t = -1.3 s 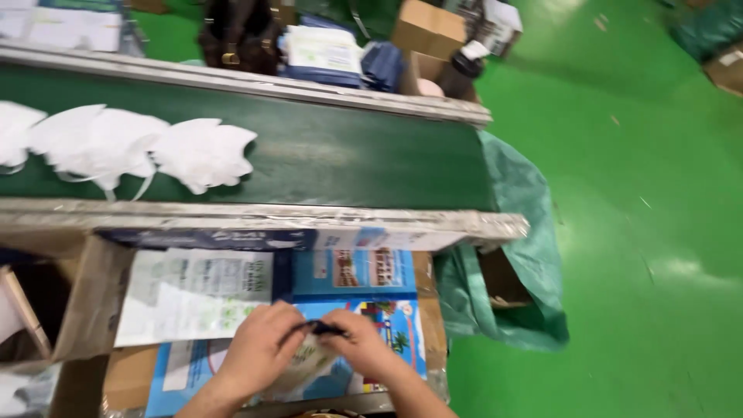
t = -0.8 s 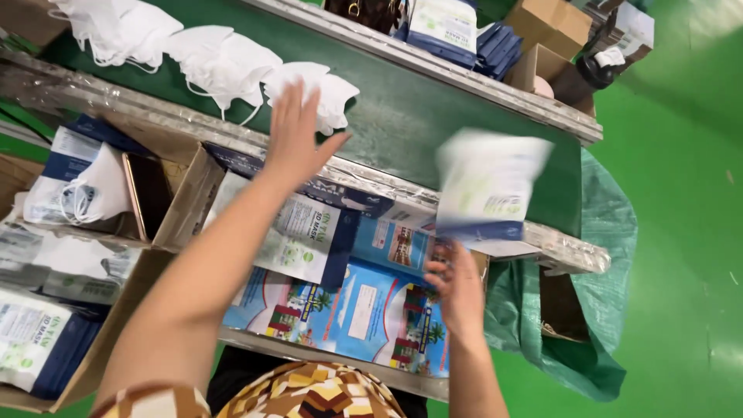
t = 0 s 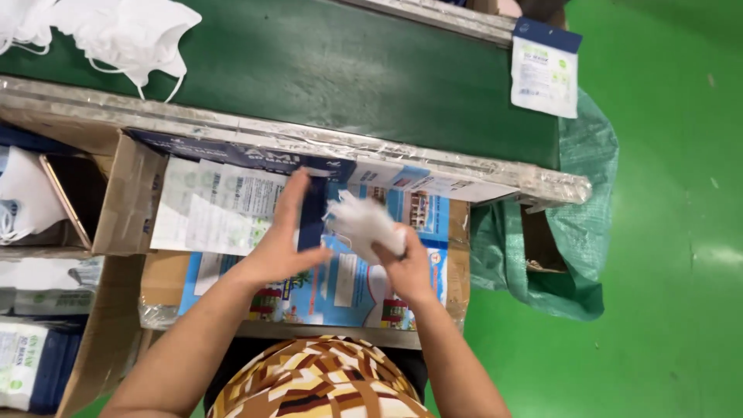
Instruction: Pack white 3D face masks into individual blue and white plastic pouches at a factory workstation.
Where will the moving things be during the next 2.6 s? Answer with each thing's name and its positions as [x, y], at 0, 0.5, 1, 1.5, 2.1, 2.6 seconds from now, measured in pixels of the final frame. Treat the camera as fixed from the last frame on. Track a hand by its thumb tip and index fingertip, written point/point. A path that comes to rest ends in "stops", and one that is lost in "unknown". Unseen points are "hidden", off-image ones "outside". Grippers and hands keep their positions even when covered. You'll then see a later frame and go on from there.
stack of white face masks: [366, 226] [370, 246] [362, 239] [395, 279] [345, 273] [362, 244]
empty blue and white mask pouch: [258, 211] [258, 211] [258, 211] [258, 211] [237, 215] [285, 237]
left hand: [336, 251]/[322, 186] [347, 256]/[365, 216] [343, 250]/[360, 222] [307, 226]/[310, 207] [297, 222]/[289, 221] [336, 256]/[331, 251]
right hand: [369, 250]/[385, 222] [365, 259]/[386, 227] [362, 253]/[365, 234] [403, 269]/[399, 257] [356, 278]/[352, 255] [349, 253]/[349, 243]

